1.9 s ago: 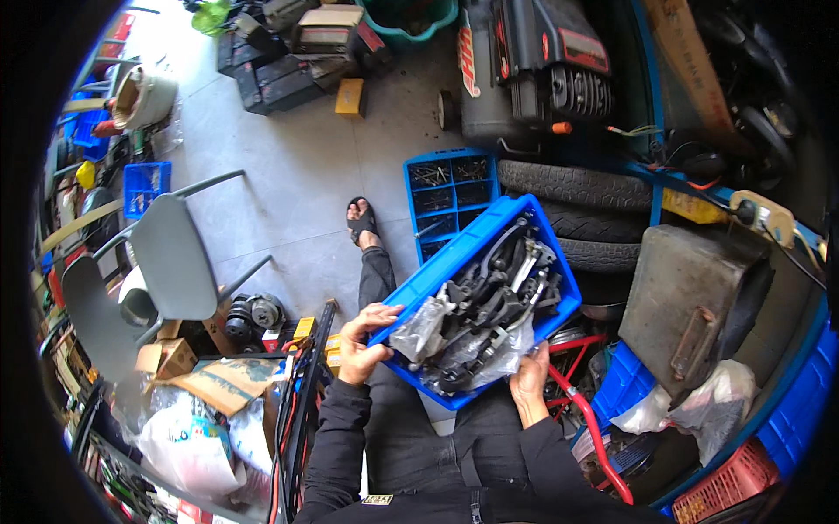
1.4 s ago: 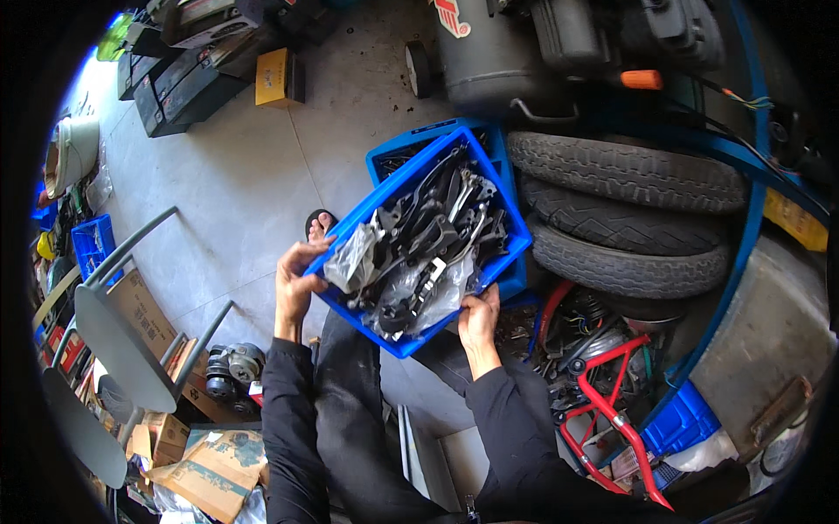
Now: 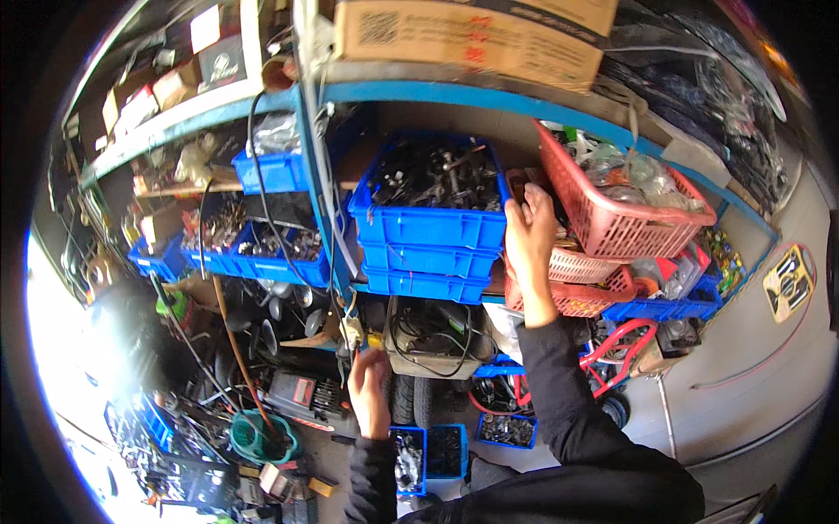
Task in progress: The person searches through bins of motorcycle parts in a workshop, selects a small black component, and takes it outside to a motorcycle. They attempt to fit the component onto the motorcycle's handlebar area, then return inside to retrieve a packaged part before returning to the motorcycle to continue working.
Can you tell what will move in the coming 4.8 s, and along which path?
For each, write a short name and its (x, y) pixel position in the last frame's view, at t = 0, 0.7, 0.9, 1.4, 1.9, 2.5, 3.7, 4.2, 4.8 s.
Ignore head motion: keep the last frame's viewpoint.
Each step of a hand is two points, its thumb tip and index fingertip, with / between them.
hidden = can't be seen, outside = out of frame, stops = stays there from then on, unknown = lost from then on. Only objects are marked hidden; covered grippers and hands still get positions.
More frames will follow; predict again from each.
blue bin of bare black and silver levers: (433, 183) (422, 190) (428, 188) (453, 215) (414, 397) (382, 464) (399, 464) (396, 463) (409, 447)
left hand: (373, 367)/(376, 354) (349, 204)/(351, 206) (360, 217)/(349, 200) (356, 279)/(349, 252) (338, 514)/(308, 467) outside (434, 497)/(419, 501) (433, 497)/(422, 497) (377, 510)/(382, 506)
right hand: (511, 198)/(526, 185) (482, 175)/(479, 182) (479, 178)/(482, 180) (527, 210)/(513, 176) (509, 422)/(505, 352) (446, 470)/(432, 434) (416, 440)/(402, 433) (434, 446)/(429, 443) (485, 262)/(483, 248)

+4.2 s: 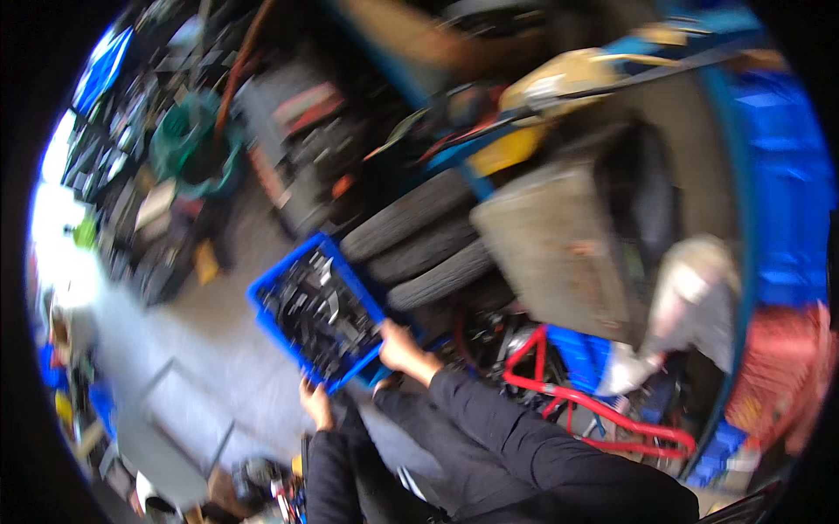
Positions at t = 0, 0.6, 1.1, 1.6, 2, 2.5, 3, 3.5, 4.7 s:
blue bin of bare black and silver levers: (319, 312) (771, 293) stops
left hand: (321, 384)/(308, 372) (244, 364)/(254, 359) (307, 393)/(309, 387) (294, 356)/(304, 353) (413, 304)/(413, 287) (792, 279)/(816, 248) (787, 285)/(812, 253) (789, 283)/(813, 254) (792, 280)/(811, 254)

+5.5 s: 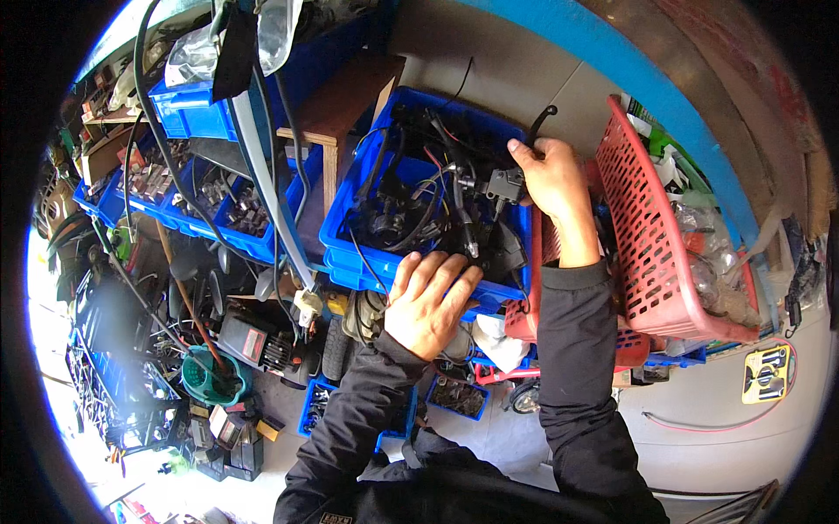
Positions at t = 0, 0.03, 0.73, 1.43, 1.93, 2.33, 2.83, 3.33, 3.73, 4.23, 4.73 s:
silver brake lever with black mount: hidden hidden hidden hidden hidden hidden (442, 189) (485, 153) (457, 154) stops
left hand: (469, 303)/(476, 270) (469, 304)/(476, 270) (470, 303)/(478, 269) (419, 177)/(416, 163) (409, 145)/(417, 142) (391, 226)/(421, 155) (371, 210)/(382, 124) (363, 199)/(380, 137) (388, 187)/(391, 147) (403, 200)/(403, 161) (382, 183)/(388, 162)
right hand: (510, 140)/(522, 164) (511, 139)/(524, 162) (498, 162)/(524, 163) (498, 158)/(512, 163) (494, 158)/(508, 151) (437, 193)/(418, 168) (457, 160)/(452, 148) (522, 110)/(515, 105) (489, 107)/(483, 104) (513, 150)/(531, 161) (491, 155)/(510, 173)

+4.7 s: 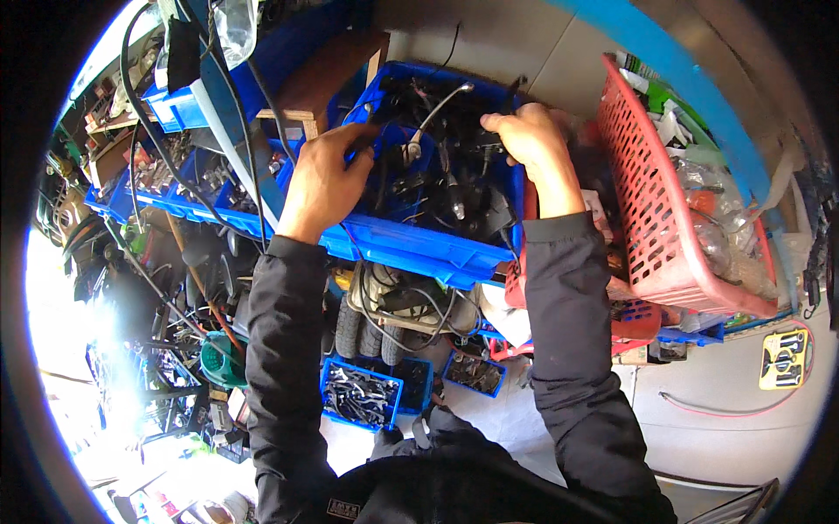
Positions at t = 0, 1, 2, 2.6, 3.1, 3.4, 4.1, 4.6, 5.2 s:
black brake lever with square housing and cable: (498, 138) (524, 108) (514, 127) (527, 134) (524, 139) (524, 141) (527, 139) (525, 150) (517, 151)
right hand: (481, 119)/(504, 137) (561, 68)/(529, 75) (519, 80)/(526, 100) (553, 82)/(548, 93) (548, 86)/(548, 101) (549, 86)/(548, 98) (549, 81)/(552, 103) (592, 65)/(542, 113) (579, 71)/(552, 94)

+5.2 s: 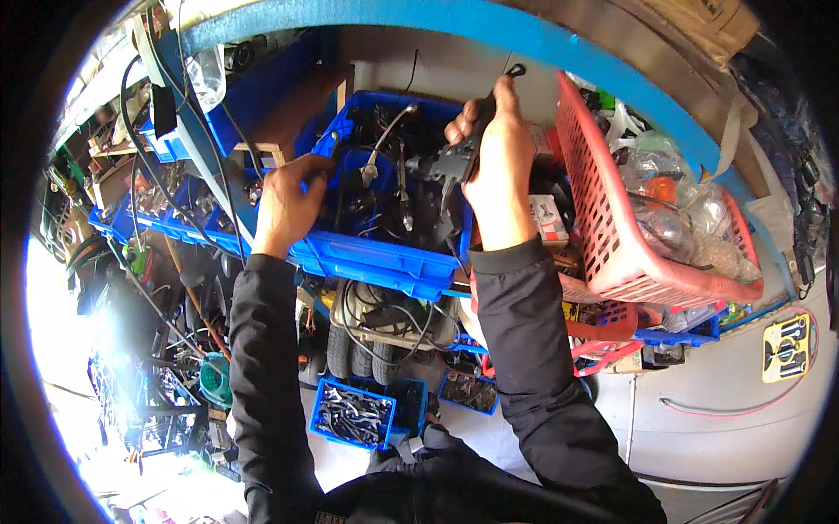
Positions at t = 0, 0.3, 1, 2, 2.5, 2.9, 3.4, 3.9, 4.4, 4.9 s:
blue bin of wired lever assemblies: (387, 187) (387, 187) (387, 187) (387, 187) (383, 183) (386, 186) (382, 198) (354, 341) (327, 393) (325, 402)
black brake lever with square housing and cable: (454, 162) (502, 163) (455, 172) (464, 154) (405, 199) (327, 493) stops
left hand: (320, 176)/(327, 164) (321, 176)/(329, 163) (320, 177)/(329, 164) (320, 179)/(328, 167) (305, 218)/(272, 206) (310, 210)/(297, 188) (286, 254)/(270, 212) (270, 452)/(240, 401) (268, 500)/(241, 464) (267, 496)/(240, 462)
right hand: (513, 79)/(488, 105) (531, 82)/(511, 108) (439, 123)/(443, 143) (474, 96)/(455, 98) (430, 150)/(440, 143) (462, 176)/(470, 178) (484, 178)/(497, 179) (442, 375)/(458, 370) (406, 430)/(410, 420) (390, 442)/(408, 446)

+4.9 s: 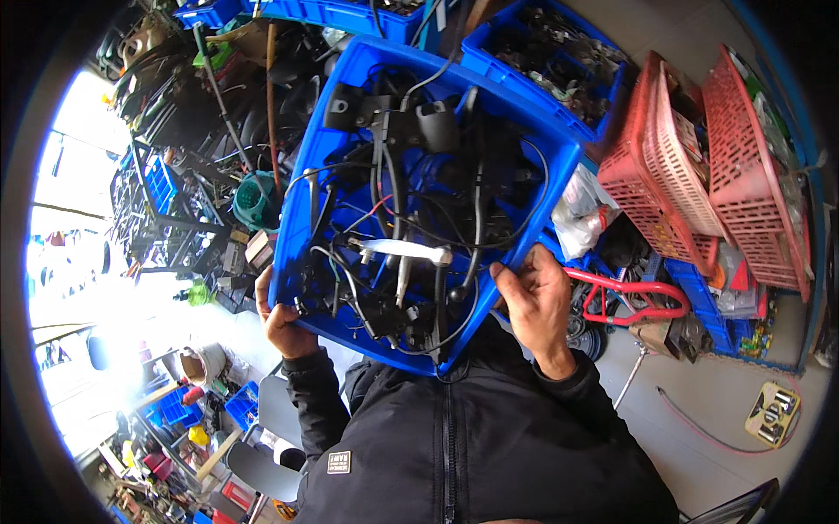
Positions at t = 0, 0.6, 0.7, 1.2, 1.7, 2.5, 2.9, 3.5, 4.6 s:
blue bin of wired lever assemblies: (419, 210) (407, 209) (401, 212) (385, 225) (378, 227) hidden hidden (341, 261) (406, 251)
left hand: (291, 313)/(274, 264) (293, 302)/(276, 258) (295, 305)/(278, 260) (296, 270)/(311, 252) (298, 297)/(308, 278) unknown
right hand: (494, 266)/(511, 277) (471, 279)/(498, 282) (470, 279)/(498, 282) (462, 274)/(492, 273) (468, 246)/(489, 240) (555, 98)/(569, 99) (575, 85)/(588, 76) (570, 71)/(574, 65) (510, 182)/(480, 164)

